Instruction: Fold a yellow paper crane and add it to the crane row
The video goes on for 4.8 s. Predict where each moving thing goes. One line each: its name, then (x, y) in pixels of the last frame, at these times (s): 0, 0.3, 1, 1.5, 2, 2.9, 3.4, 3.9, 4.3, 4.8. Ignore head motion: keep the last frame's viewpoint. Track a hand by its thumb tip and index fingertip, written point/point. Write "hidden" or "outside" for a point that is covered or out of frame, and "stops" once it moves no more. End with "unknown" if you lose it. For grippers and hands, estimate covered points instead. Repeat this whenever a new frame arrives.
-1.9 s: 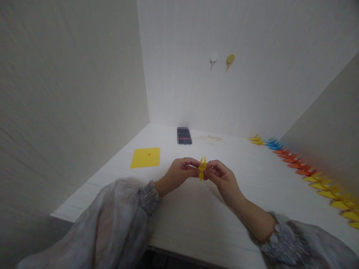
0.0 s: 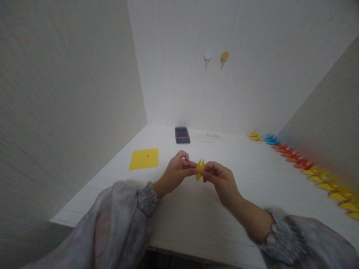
yellow paper crane: (200, 170) (199, 169) (198, 168) (199, 167) (198, 178) (201, 170) (200, 164) (201, 166) (200, 171) (197, 169)
left hand: (200, 170)/(188, 160) (199, 172)/(189, 160) (199, 170)/(187, 159) (199, 169)/(190, 157) (199, 169)/(197, 166) (199, 175)/(196, 171) (199, 168)/(196, 166) stops

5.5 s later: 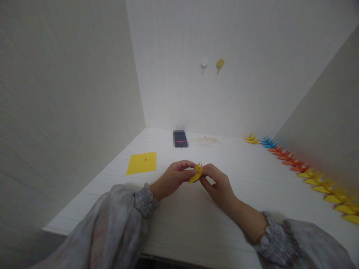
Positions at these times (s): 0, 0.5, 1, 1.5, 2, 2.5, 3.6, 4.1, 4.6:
yellow paper crane: (197, 173) (195, 170) (194, 172) (193, 178) (193, 179) (192, 179) (192, 177) (197, 175) (197, 172)
left hand: (197, 172)/(197, 168) (196, 171)/(198, 163) (197, 170)/(196, 169) (199, 175)/(197, 174) (199, 175)/(197, 176) (199, 175)/(197, 176) (197, 173)/(198, 173) (197, 175)/(196, 170) (196, 173)/(195, 165)
right hand: (201, 176)/(196, 177) (204, 172)/(199, 170) (204, 174)/(199, 168) (200, 172)/(200, 175) (199, 171)/(201, 177) (199, 171)/(199, 175) (201, 171)/(198, 169) (201, 170)/(201, 172) (202, 170)/(202, 170)

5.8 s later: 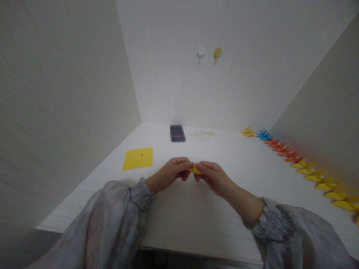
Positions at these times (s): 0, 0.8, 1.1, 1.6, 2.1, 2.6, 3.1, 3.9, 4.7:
yellow paper crane: (195, 169) (194, 165) (194, 163) (196, 163) (198, 161) (193, 157) (193, 159) (195, 162) (191, 157)
left hand: (193, 164)/(190, 170) (191, 160)/(188, 166) (188, 157)/(190, 165) (188, 158)/(186, 167) (189, 158)/(187, 168) (182, 155)/(179, 163) (184, 158)/(180, 164) (185, 159)/(181, 167) (189, 156)/(189, 152)
right hand: (197, 165)/(197, 174) (200, 165)/(201, 172) (202, 163)/(202, 171) (203, 163)/(203, 170) (205, 161)/(204, 169) (208, 161)/(209, 168) (206, 162)/(208, 168) (205, 165)/(206, 171) (194, 164)/(191, 168)

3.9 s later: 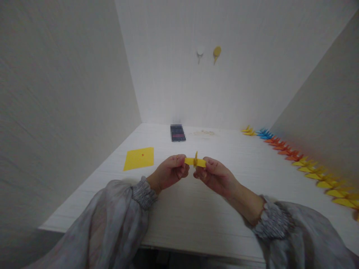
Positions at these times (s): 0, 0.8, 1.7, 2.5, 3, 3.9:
yellow paper crane: (196, 161) (191, 156) (193, 170) (193, 172) stops
left hand: (186, 158)/(182, 166) (189, 155)/(189, 151) (196, 167)/(198, 164) (196, 167)/(197, 165) (197, 167)/(196, 166) (198, 168)/(198, 169)
right hand: (206, 164)/(207, 169) (195, 163)/(192, 167) (200, 164)/(196, 160) (200, 165)/(196, 162) (201, 165)/(197, 164) (203, 169)/(200, 169)

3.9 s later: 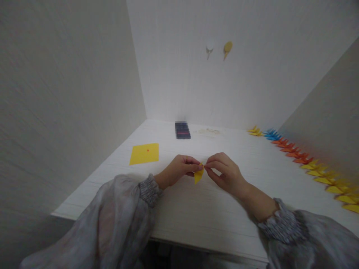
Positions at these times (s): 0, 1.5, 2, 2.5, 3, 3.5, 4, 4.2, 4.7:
right hand: (208, 168)/(206, 169) (207, 167)/(201, 163) (205, 164)/(202, 162) (205, 163)/(203, 164) (205, 164)/(203, 165) (205, 164)/(205, 168) (204, 164)/(204, 165) stops

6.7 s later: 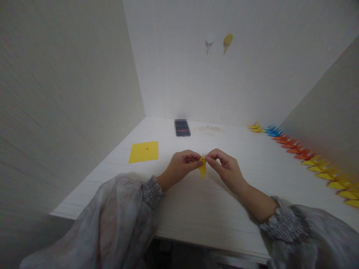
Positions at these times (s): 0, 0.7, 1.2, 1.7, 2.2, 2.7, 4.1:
yellow paper crane: (203, 167) (202, 164) (202, 165) (203, 160) (199, 158) (201, 166) (201, 161)
left hand: (204, 164)/(201, 160) (202, 160)/(199, 158) (202, 163)/(201, 160) (203, 160)/(198, 152) (204, 164)/(202, 152) (205, 170)/(207, 165) (206, 168)/(198, 155)
right hand: (208, 158)/(206, 161) (204, 162)/(205, 163) (204, 162)/(207, 165) (206, 161)/(207, 165) (212, 158)/(206, 152) (207, 162)/(202, 160) (203, 165)/(203, 163)

